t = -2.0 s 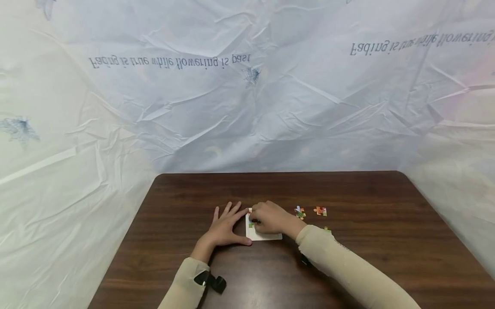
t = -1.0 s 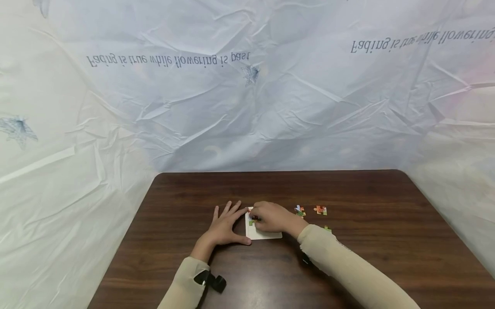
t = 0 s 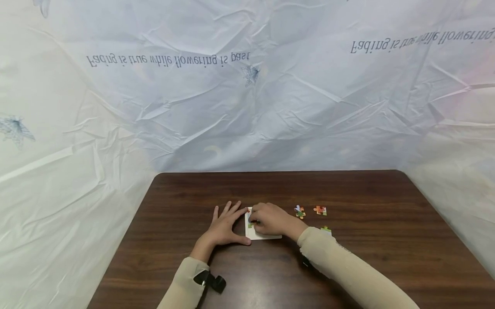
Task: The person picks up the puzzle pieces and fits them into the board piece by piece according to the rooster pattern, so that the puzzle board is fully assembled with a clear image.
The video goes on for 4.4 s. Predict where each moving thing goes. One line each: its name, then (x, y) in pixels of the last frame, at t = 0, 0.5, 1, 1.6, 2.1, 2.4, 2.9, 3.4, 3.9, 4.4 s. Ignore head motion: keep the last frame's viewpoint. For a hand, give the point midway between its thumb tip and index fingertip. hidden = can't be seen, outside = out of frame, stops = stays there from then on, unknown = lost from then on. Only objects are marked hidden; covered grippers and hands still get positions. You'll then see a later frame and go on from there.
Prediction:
right hand: (253, 226) (253, 227) (253, 226) (252, 226) (252, 226) (253, 226) (252, 226) (255, 221) (280, 208) (297, 212)

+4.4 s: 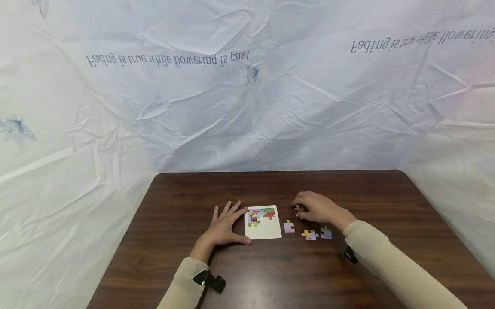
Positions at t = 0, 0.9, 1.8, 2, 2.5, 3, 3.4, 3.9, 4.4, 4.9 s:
green multicolored puzzle piece: (298, 210) (300, 212) (299, 213) (298, 212) (289, 204) (284, 205) (281, 214) (271, 217) (262, 219) (261, 221)
right hand: (297, 212) (300, 218) (300, 218) (298, 216) (289, 208) (283, 209) (279, 216) (270, 221) (262, 223) (261, 226)

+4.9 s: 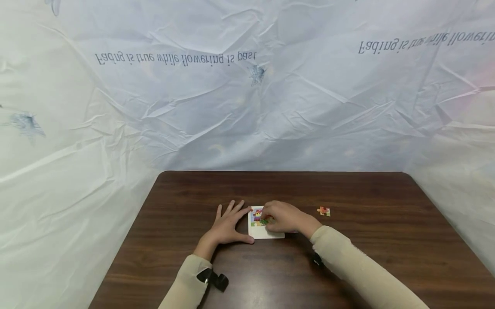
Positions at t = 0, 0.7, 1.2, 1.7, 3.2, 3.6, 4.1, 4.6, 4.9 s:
red-orange puzzle piece: (324, 211) (324, 211) (324, 211) (324, 211) hidden (322, 209) (321, 209) (318, 209) (305, 208)
right hand: (265, 226) (266, 231) (265, 230) (263, 219) (316, 209) (323, 211) (323, 212) (320, 212) (308, 210)

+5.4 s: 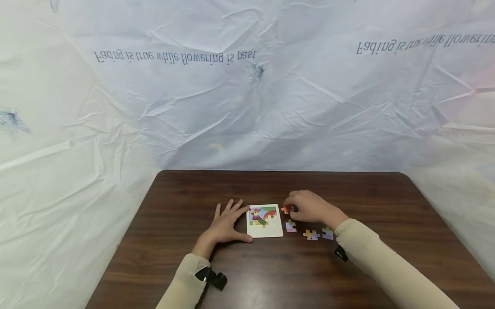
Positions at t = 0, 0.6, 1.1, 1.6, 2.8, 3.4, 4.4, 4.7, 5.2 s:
red-orange puzzle piece: (287, 209) (272, 215) stops
lilac and pink corner puzzle piece: (291, 227) (291, 227) (291, 227) (291, 227) (291, 227) (290, 227) (290, 223) (287, 220) (278, 216)
right hand: (290, 212) (274, 219) (273, 221) (272, 222) (285, 216) (291, 230) (289, 227) (287, 224) (279, 220)

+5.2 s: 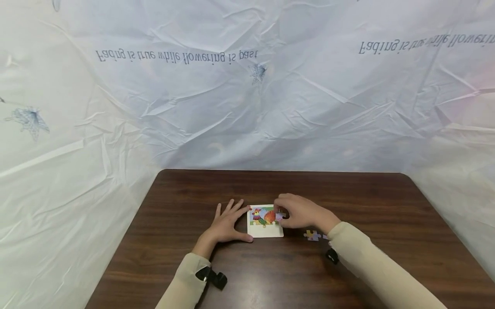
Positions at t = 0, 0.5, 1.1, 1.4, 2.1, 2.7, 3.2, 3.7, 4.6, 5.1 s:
lilac and pink corner puzzle piece: (279, 216) (267, 215) (256, 225) (254, 228) stops
right hand: (280, 221) (268, 219) (256, 228) (255, 232) stops

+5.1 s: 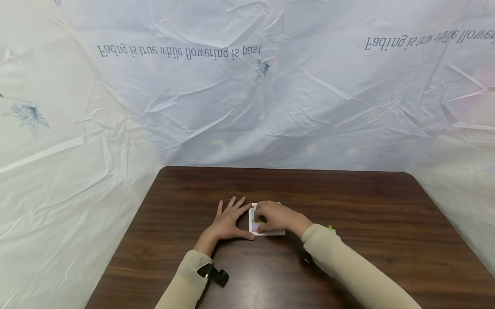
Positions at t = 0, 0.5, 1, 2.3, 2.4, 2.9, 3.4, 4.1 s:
yellow and lilac puzzle piece: hidden hidden (311, 233) (311, 233) (311, 233) (313, 233) (312, 234) (302, 227)
right hand: (258, 230) (258, 226) (269, 214) (307, 229) (309, 232) (313, 237) (313, 237) (304, 230)

